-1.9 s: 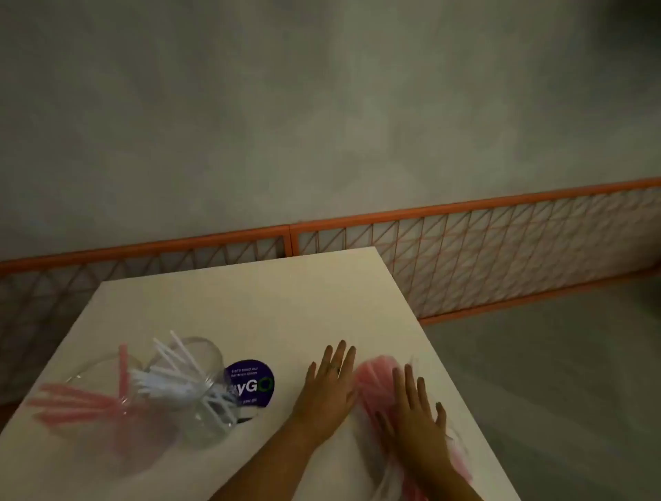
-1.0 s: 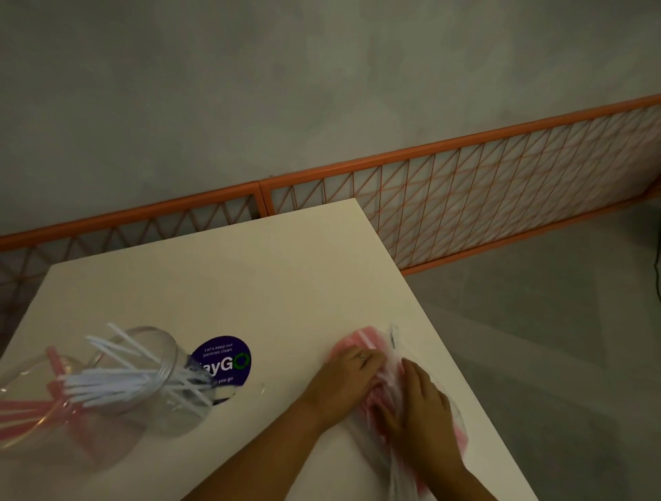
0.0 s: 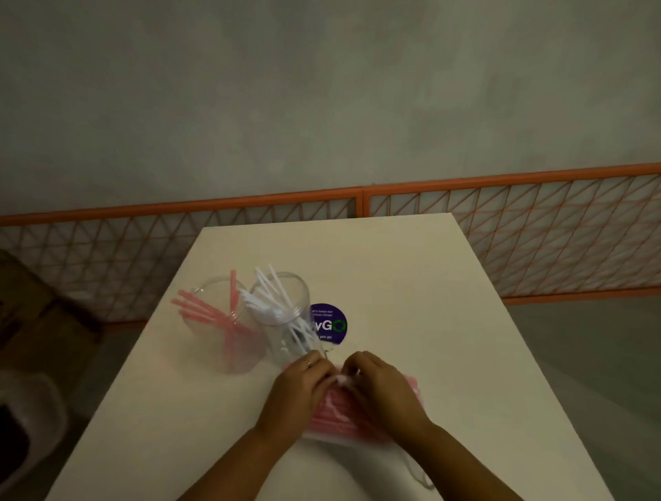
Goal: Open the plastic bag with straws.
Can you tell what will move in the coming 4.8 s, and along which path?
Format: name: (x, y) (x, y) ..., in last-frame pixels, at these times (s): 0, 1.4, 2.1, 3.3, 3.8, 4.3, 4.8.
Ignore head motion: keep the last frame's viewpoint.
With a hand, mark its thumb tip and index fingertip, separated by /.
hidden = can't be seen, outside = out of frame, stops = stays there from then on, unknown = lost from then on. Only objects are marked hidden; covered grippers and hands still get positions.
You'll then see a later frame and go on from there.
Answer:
clear plastic bag of straws: (353, 410) (227, 418) (224, 421) (218, 423) (230, 414) (237, 418) (229, 419)
left hand: (340, 373)/(338, 379) (218, 387)/(223, 389) (203, 400)/(203, 403) (224, 431)/(237, 392) (198, 412)/(189, 425) (204, 453)/(206, 384) (218, 422)/(218, 398)
right hand: (338, 377)/(346, 372) (260, 401)/(269, 382) (277, 401)/(273, 395) (234, 419)/(228, 415) (271, 403)/(267, 389) (281, 457)/(282, 370) (235, 403)/(232, 380)

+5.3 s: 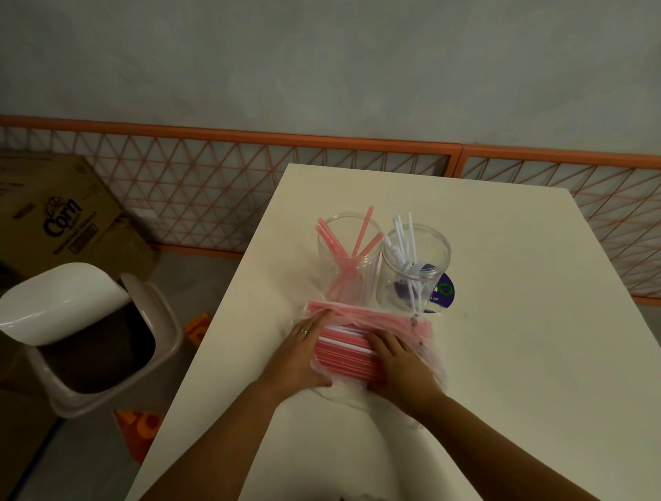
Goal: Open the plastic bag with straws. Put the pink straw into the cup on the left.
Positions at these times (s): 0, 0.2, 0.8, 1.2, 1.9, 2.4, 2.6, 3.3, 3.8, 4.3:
clear plastic bag of straws: (367, 351) (368, 360) (372, 376) (379, 380) stops
bundle of pink and white straws: (347, 352) (351, 355) (390, 318) (409, 312) (386, 326) (395, 323) (400, 322) (400, 314) (410, 307) (413, 299)
small bunch of pink straws: hidden hidden hidden hidden hidden (364, 328) (366, 324) (361, 314) (360, 303) (316, 166)
left hand: (337, 381)/(331, 308) (350, 379)/(332, 313) (323, 349)/(320, 350) (376, 312)/(361, 282) (388, 302)/(397, 299) (387, 298)/(390, 298) (390, 295)/(387, 290) (389, 300)/(392, 289) (381, 283)/(388, 277) (339, 154)/(344, 151)
right hand: (363, 384)/(365, 327) (360, 378)/(365, 333) (394, 355)/(389, 336) (386, 326)/(377, 315) (372, 328)/(366, 309) (373, 317)/(369, 311) (377, 316)/(372, 309) (373, 310)/(378, 303) (379, 307)/(379, 296) (384, 303)/(381, 286)

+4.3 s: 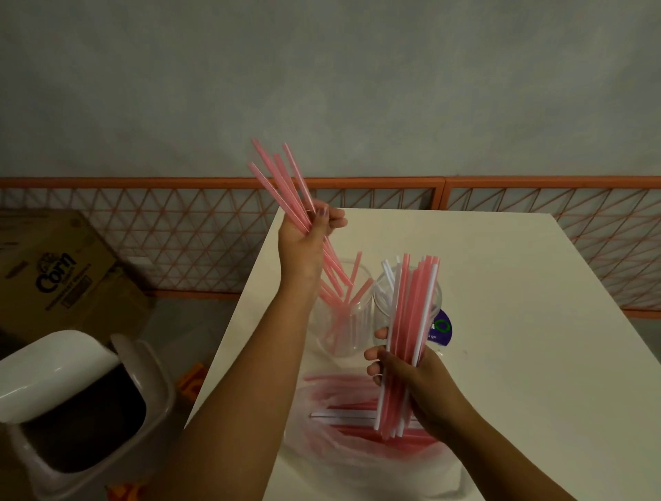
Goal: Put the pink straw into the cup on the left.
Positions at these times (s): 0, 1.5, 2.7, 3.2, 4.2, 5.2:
bundle of pink and white straws: (408, 346) (430, 356) (463, 366) (460, 373) (461, 374) (448, 379)
small bunch of pink straws: (303, 219) (339, 303) stops
single white straw: (388, 346) (403, 356) hidden hidden hidden hidden
thick bunch of pink straws: hidden hidden hidden (439, 347) (445, 312) (426, 339)
left hand: (323, 208)/(328, 205) (409, 308)/(416, 318) (432, 280)/(422, 240) (437, 312)/(442, 327) (448, 311)/(453, 312) (454, 320)/(448, 320)
right hand: (379, 353)/(374, 334) (402, 354)/(391, 340) (437, 355)/(422, 346) (435, 358)/(420, 360) (435, 360)/(425, 372) (428, 354)/(410, 366)

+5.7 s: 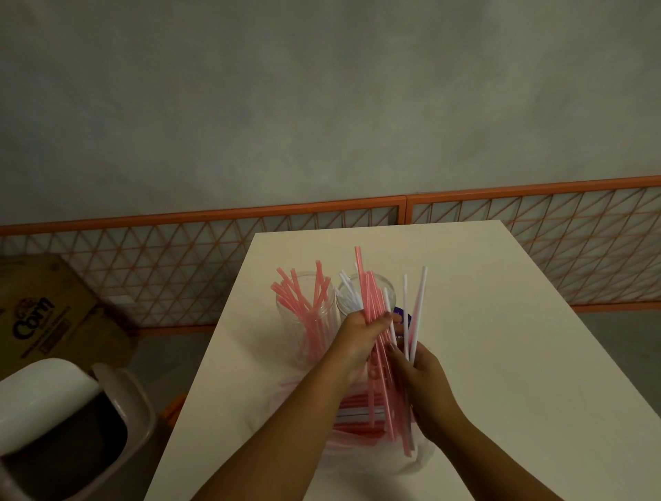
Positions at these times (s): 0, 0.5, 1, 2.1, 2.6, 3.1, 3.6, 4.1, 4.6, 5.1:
bundle of pink and white straws: (410, 359) (406, 356) (392, 350) (395, 346) (398, 343) (394, 342) (406, 340) (406, 338) (401, 334) (397, 325)
thick bunch of pink straws: (377, 341) (364, 343) (279, 248) (305, 303) stops
few white straws: hidden hidden hidden hidden (384, 360) (379, 348) (349, 284) (378, 327) (376, 304) (360, 260)
single pink straw: (415, 346) (413, 343) (397, 340) (393, 337) (397, 338) (391, 340) (400, 342) (401, 348) (399, 334) (379, 269)
left hand: (389, 311)/(400, 316) (373, 308)/(381, 308) (285, 221)/(290, 218) (306, 262)/(287, 245) (390, 305)/(393, 311) (391, 300)/(390, 314) (339, 239)/(355, 246) (410, 294)/(398, 294) (416, 286)/(395, 283) (366, 217)/(374, 222)
right hand: (388, 341)/(377, 332) (384, 339)/(371, 333) (374, 343)/(362, 337) (378, 339)/(362, 327) (381, 330)/(362, 337) (377, 329)/(359, 340) (389, 330)/(371, 343) (388, 326)/(376, 333) (387, 327)/(374, 325) (393, 349)/(381, 355)

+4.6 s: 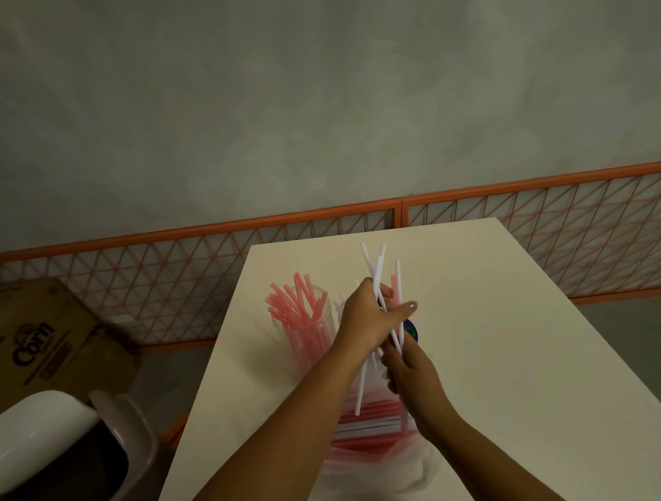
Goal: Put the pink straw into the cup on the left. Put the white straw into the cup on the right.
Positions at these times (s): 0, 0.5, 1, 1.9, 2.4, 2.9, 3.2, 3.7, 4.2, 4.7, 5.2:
clear plastic bag of straws: (367, 438) (367, 438) (367, 438) (367, 438) (367, 438) (367, 438) (367, 438) (367, 438) (354, 440) (344, 449) (352, 458)
bundle of pink and white straws: (401, 346) (396, 336) (411, 321) (415, 259) (378, 297) hidden hidden hidden hidden hidden hidden
few white straws: (374, 315) (355, 272) (361, 297) (364, 329) (364, 329) hidden hidden hidden hidden hidden hidden
single pink straw: (398, 346) (373, 281) (369, 295) (345, 248) (275, 257) hidden hidden hidden hidden hidden hidden
large bundle of mostly pink straws: hidden hidden hidden hidden hidden hidden hidden hidden (343, 441) (332, 451) (340, 427)
left hand: (413, 296)/(391, 294) (357, 229)/(366, 233) (359, 260)/(363, 258) (321, 205)/(336, 202) (263, 223)/(255, 197) (304, 294)/(308, 290) (338, 308)/(317, 302) (328, 321)/(314, 299) (340, 445)/(341, 403) (331, 494)/(296, 404) (323, 483)/(297, 409)
right hand: (385, 339)/(372, 338) (393, 361)/(382, 368) (413, 339)/(394, 358) (398, 283)/(387, 281) (370, 276)/(370, 275) (336, 327)/(345, 297) (358, 343)/(354, 296) (336, 344)/(341, 293) (342, 457)/(338, 414) (359, 476)/(350, 419) (371, 462)/(355, 420)

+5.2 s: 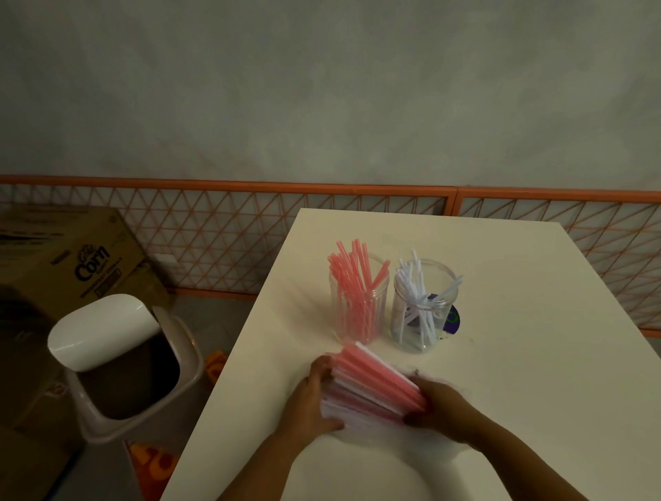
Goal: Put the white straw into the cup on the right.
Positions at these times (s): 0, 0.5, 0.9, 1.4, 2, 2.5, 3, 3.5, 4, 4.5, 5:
large bundle of mostly pink straws: (377, 382) (422, 339) (433, 340) (463, 341) (478, 338) (498, 341) (499, 340) (501, 344) (503, 347) (509, 356) (518, 348)
three white straws: hidden (405, 349) (410, 349) (422, 349) (436, 316) (448, 313) (452, 306) (448, 280) (436, 262) (377, 197) (422, 248)
left hand: (353, 427)/(338, 358) (372, 387)/(355, 365) (424, 342)/(425, 328) (431, 328)/(440, 324) (443, 291)/(462, 291) (485, 312)/(483, 310) (477, 315)/(487, 312) (474, 286)/(475, 284) (454, 245)/(448, 250) (374, 180)/(380, 184) (427, 223)/(423, 219)
right hand: (403, 419)/(391, 380) (400, 372)/(399, 362) (403, 367)/(403, 351) (424, 362)/(422, 347) (442, 362)/(435, 352) (464, 366)/(453, 355) (467, 361)/(455, 353) (472, 371)/(456, 364) (476, 383)/(462, 372) (482, 389)/(470, 384) (488, 379)/(473, 371)

